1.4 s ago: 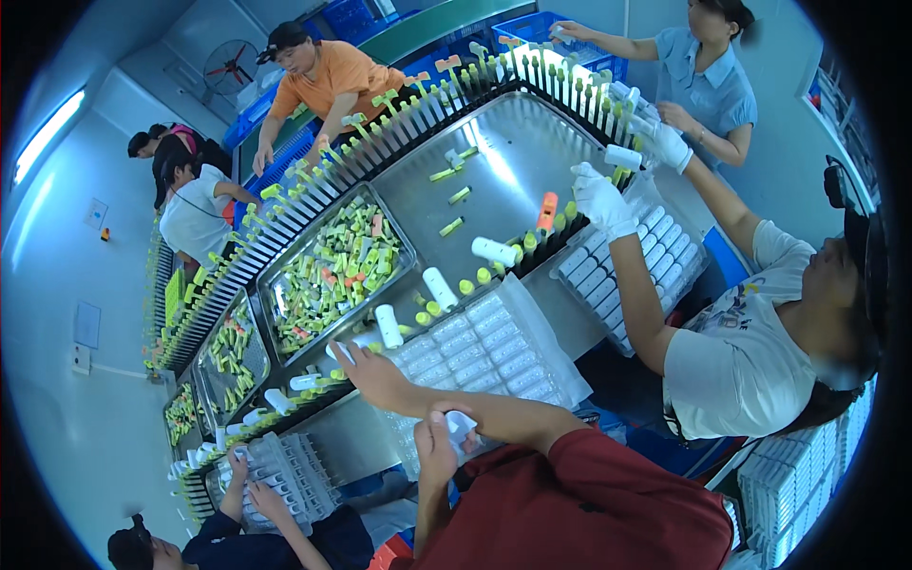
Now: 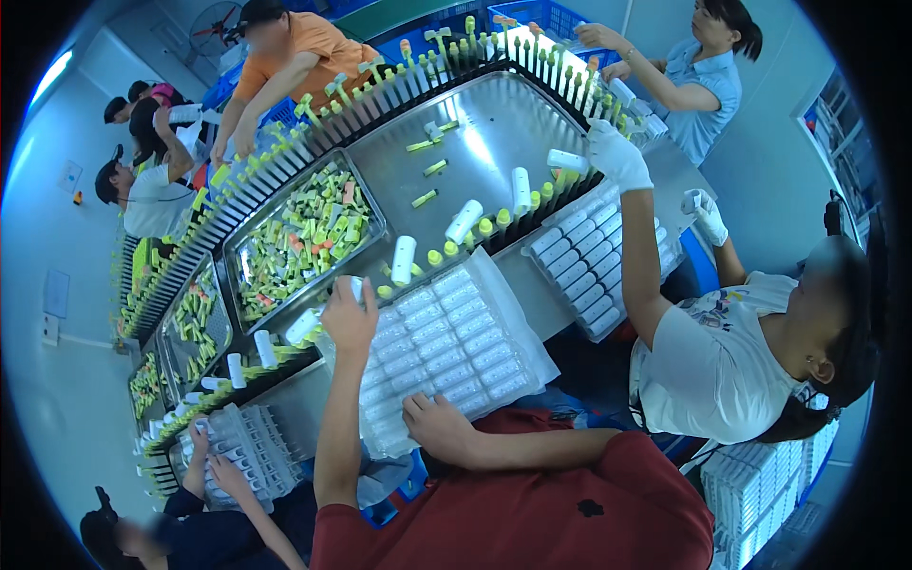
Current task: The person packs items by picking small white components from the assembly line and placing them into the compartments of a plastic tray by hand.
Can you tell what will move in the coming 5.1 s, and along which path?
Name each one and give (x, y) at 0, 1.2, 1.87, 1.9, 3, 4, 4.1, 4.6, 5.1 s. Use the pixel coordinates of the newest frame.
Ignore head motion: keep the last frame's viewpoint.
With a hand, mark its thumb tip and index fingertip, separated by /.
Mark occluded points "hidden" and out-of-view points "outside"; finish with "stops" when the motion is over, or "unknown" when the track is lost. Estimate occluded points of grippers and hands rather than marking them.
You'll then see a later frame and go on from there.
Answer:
white plastic shell: hidden (409, 405) (414, 283) (424, 260) (278, 352) stops
white plastic shell: hidden (247, 358) (370, 412) (370, 413) (405, 392) (397, 309) (394, 303) (384, 279) (355, 297)
left hand: (366, 281)/(351, 283) (253, 354)/(231, 355) (341, 406)/(365, 385) (337, 409)/(360, 389) (388, 372)/(414, 375) (420, 301)/(439, 286) (430, 264)/(449, 256) (405, 279)/(409, 261) (375, 298)/(361, 288)
right hand: (414, 433)/(418, 418) (415, 424)/(419, 379) (471, 263)/(479, 242) (483, 224)/(492, 208) (504, 315)/(519, 297) (527, 348)/(528, 345) (531, 350)/(530, 346) (539, 349)/(538, 342) (529, 324)/(524, 322)

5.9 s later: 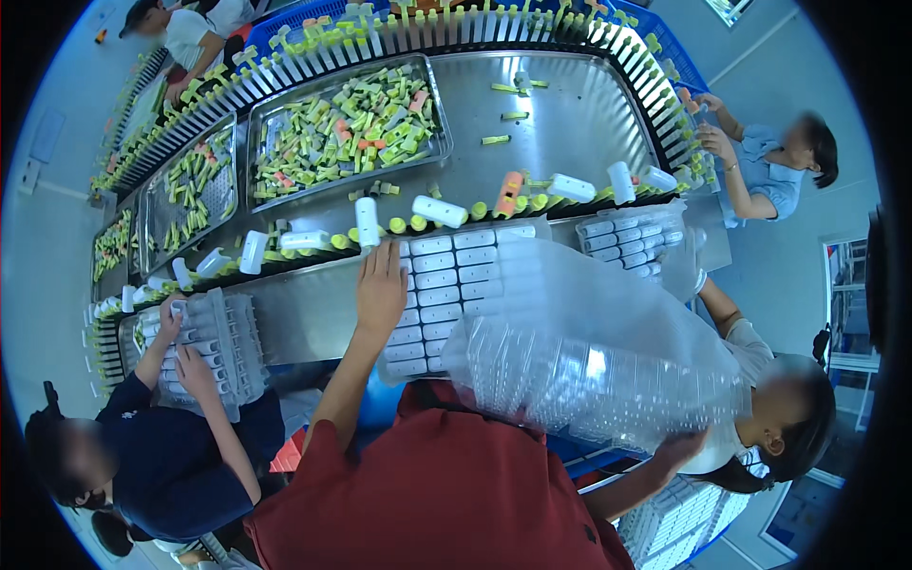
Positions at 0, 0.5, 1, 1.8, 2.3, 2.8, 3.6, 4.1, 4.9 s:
clear plastic compartment tray: (591, 388) (600, 435) (571, 436) (674, 568) (680, 566) (654, 542) hidden hidden hidden
translucent white liner sheet: (606, 325) (598, 350) (581, 358) (733, 541) (697, 556) (670, 536) hidden hidden hidden
white plastic shell: hidden (393, 264) (353, 224) (309, 241) (309, 241) hidden hidden hidden hidden
white plastic shell: hidden hidden (385, 273) (403, 254) (506, 187) (448, 193) (314, 229) (283, 244) (344, 332)
white plastic shell: hidden hidden hidden hidden hidden hidden (513, 233) (512, 237) (319, 225)
left hand: (401, 269)/(398, 244) (385, 269)/(378, 253) (360, 231)/(343, 211) (398, 259)/(392, 246) (510, 198)/(492, 188) (454, 196)/(428, 198) (326, 224)/(307, 222) (315, 260)/(298, 250) (330, 338)/(338, 317)
right hand: (694, 395)/(693, 381) (684, 423)/(686, 410) (689, 461)/(694, 450) (647, 493)/(653, 488) (633, 507)/(637, 503) (601, 475)/(601, 471) (561, 342)/(559, 338) (505, 245)/(508, 230) (314, 238)/(327, 219)

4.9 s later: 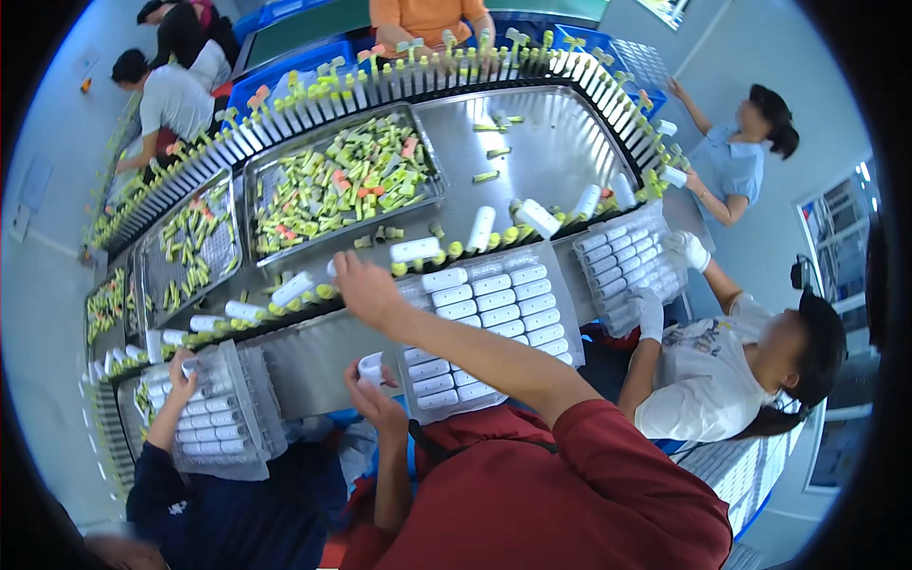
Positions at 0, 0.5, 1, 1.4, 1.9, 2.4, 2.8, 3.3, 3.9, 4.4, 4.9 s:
white plastic shell: (372, 370) (445, 323) (455, 325) (426, 327) (449, 254) (231, 336) (231, 336) (231, 336) (231, 336) hidden hidden
white plastic shell: (336, 268) (283, 294) (283, 294) hidden hidden hidden hidden hidden hidden hidden hidden
white plastic shell: hidden hidden (455, 293) (461, 307) (487, 361) (524, 333) (452, 337) (386, 375) (353, 394) (383, 300) (363, 293)
white plastic shell: hidden hidden hidden hidden hidden hidden hidden (387, 256) (319, 290) (266, 308) (266, 308)
left hand: (359, 378)/(363, 358) (435, 319)/(438, 323) (446, 322)/(446, 327) (415, 326)/(427, 322) (457, 246)/(445, 251) (435, 295)/(415, 271) (436, 343)/(437, 337) (378, 372)/(382, 361) (370, 383)/(362, 374) (395, 297)/(392, 291) (379, 312)/(365, 281)
right hand: (331, 282)/(342, 262) (440, 321)/(436, 281) (462, 298)/(466, 278) (458, 315)/(464, 294) (480, 367)/(488, 349) (518, 336)/(524, 320) (448, 343)/(462, 323) (382, 255)/(395, 234) (329, 326)/(328, 304) (512, 319)/(514, 303) (511, 317)/(511, 307)

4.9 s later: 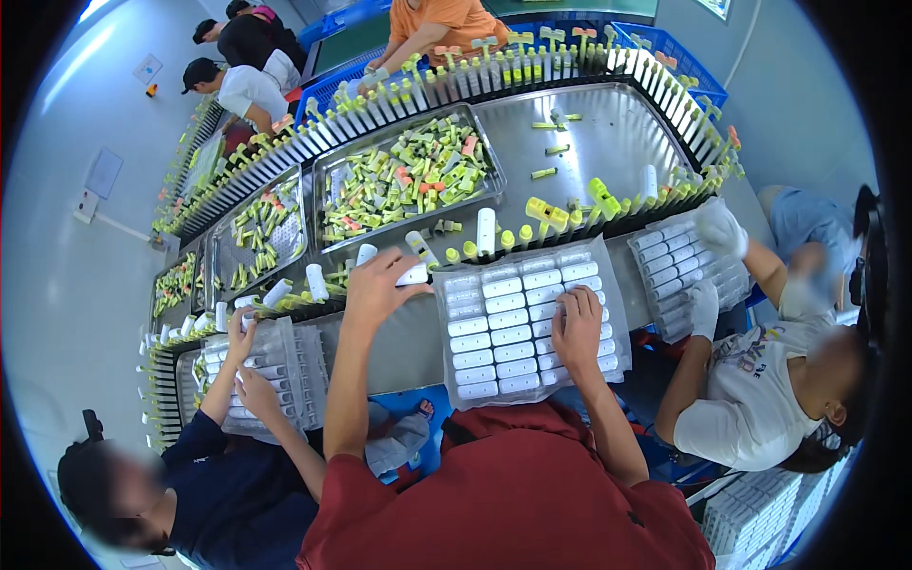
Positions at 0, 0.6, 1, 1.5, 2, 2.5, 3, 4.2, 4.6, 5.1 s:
white plastic shell: (412, 274) (349, 267) (308, 284) (308, 284) hidden hidden hidden hidden hidden hidden
white plastic shell: (579, 271) (579, 271) (580, 267) (564, 219) (464, 228) (401, 253) (401, 253) hidden hidden hidden
white plastic shell: (467, 326) (467, 326) (476, 321) (474, 319) (465, 288) (473, 223) (397, 258) (397, 258) (397, 258) hidden
white plastic shell: hidden hidden hidden hidden hidden (575, 286) (543, 232) (311, 283) stops
white plastic shell: hidden hidden hidden hidden hidden (471, 341) (475, 330) (485, 206) (436, 242) (365, 267)
white plastic shell: hidden hidden hidden hidden hidden hidden hidden (582, 306) (562, 227) (474, 226)
left hand: (426, 293)/(415, 262) (366, 271)/(341, 264) (486, 325)/(468, 305) (482, 328)/(467, 313) (468, 289)/(469, 282) (481, 233)/(465, 229) (477, 332)/(467, 319) (506, 242)/(507, 226) (441, 244)/(424, 233) (491, 354)/(482, 339)
right hand: (561, 311)/(561, 300) (563, 294)/(564, 267) (573, 279)/(572, 262) (558, 215)/(571, 202) (454, 245)/(468, 223) (569, 293)/(570, 282) (552, 219)/(560, 218) (578, 312)/(583, 299) (560, 222)/(568, 228) (475, 244)/(491, 222)

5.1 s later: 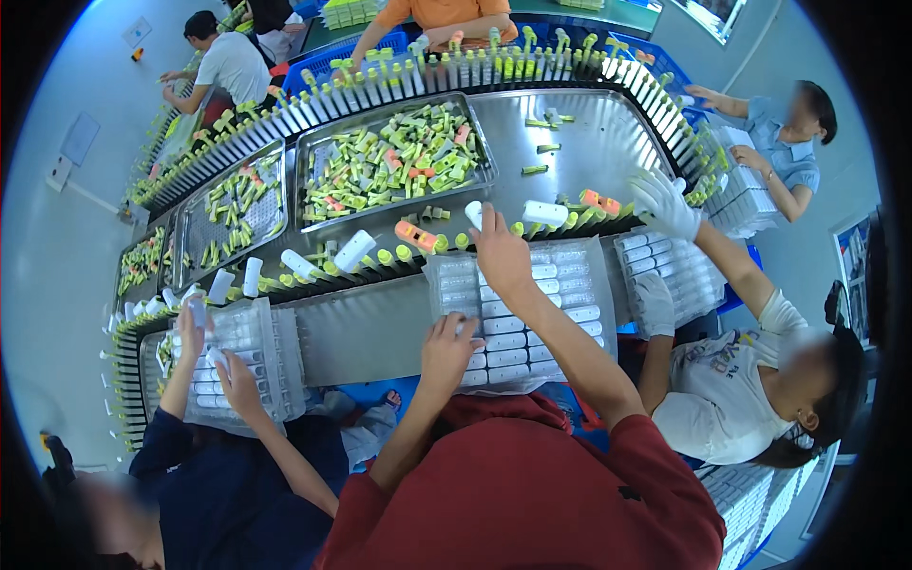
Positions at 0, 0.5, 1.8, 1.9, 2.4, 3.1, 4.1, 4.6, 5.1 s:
white plastic shell: (467, 333) (491, 269) (354, 240) (345, 243) hidden hidden hidden hidden hidden
white plastic shell: hidden (533, 269) (527, 197) (520, 198) (464, 221) (464, 221) hidden hidden hidden
white plastic shell: hidden hidden hidden hidden (536, 282) (571, 283) hidden hidden hidden
white plastic shell: hidden hidden hidden hidden (513, 286) (503, 285) (482, 280) (504, 289) (544, 192)
left hand: (478, 347)/(469, 330) (498, 270)/(489, 260) (377, 247)/(358, 235) (377, 255)/(356, 239) (524, 295)/(515, 274) (511, 291)/(503, 275) (481, 282)/(480, 270) (509, 296)/(502, 277) (554, 195)/(534, 196)
right hand: (470, 234)/(487, 213) (515, 285)/(517, 268) (513, 202)/(534, 200) (507, 205)/(527, 202) (530, 293)/(531, 279) (571, 276)/(574, 274) (572, 326)/(581, 310) (555, 330)/(564, 318) (554, 332)/(564, 318)

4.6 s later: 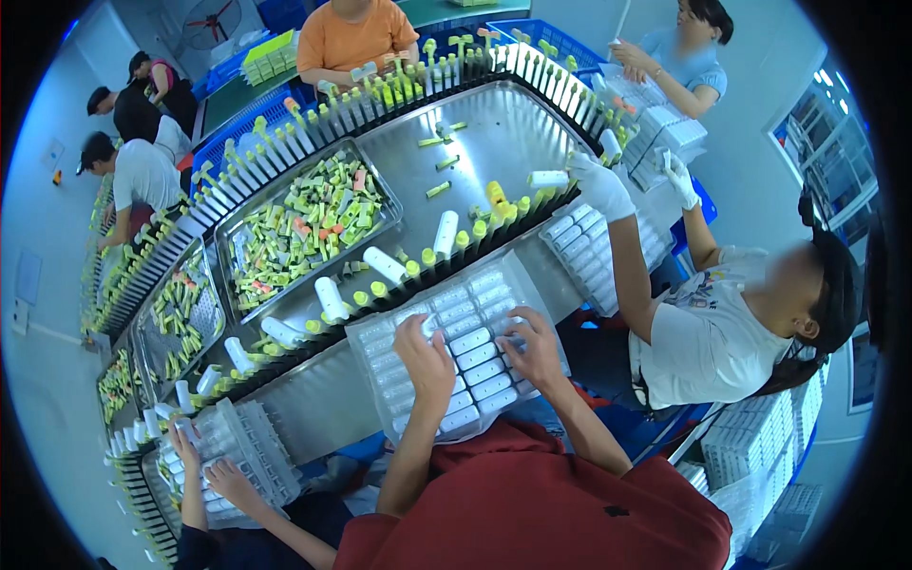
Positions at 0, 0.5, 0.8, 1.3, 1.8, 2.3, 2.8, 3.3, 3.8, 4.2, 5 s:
white plastic shell: (429, 326) (442, 215) (412, 251) (341, 282) (285, 321) (285, 321) hidden hidden hidden hidden hidden
white plastic shell: hidden hidden (509, 341) (510, 335) (596, 224) (465, 210) (413, 265) (413, 265) (413, 265) hidden hidden
white plastic shell: hidden hidden hidden hidden hidden hidden hidden (511, 326) (514, 337) (522, 207) (380, 241)
left hand: (439, 329)/(425, 314) (456, 212)/(437, 220) (424, 243)/(408, 245) (350, 277)/(334, 271) (370, 327)/(354, 314) (432, 350)/(425, 334) (440, 346)/(428, 328) (417, 342)/(413, 328) (421, 341)/(418, 327) (428, 343)/(421, 330) (432, 341)/(426, 329)
right hand: (500, 345)/(506, 330) (500, 347)/(505, 331) (503, 352)/(510, 334) (503, 340)/(509, 326) (593, 217)/(591, 202) (486, 204)/(490, 193) (445, 287)/(455, 251) (499, 348)/(507, 332) (504, 345)/(508, 334) (508, 204)/(523, 210) (362, 271)/(376, 253)

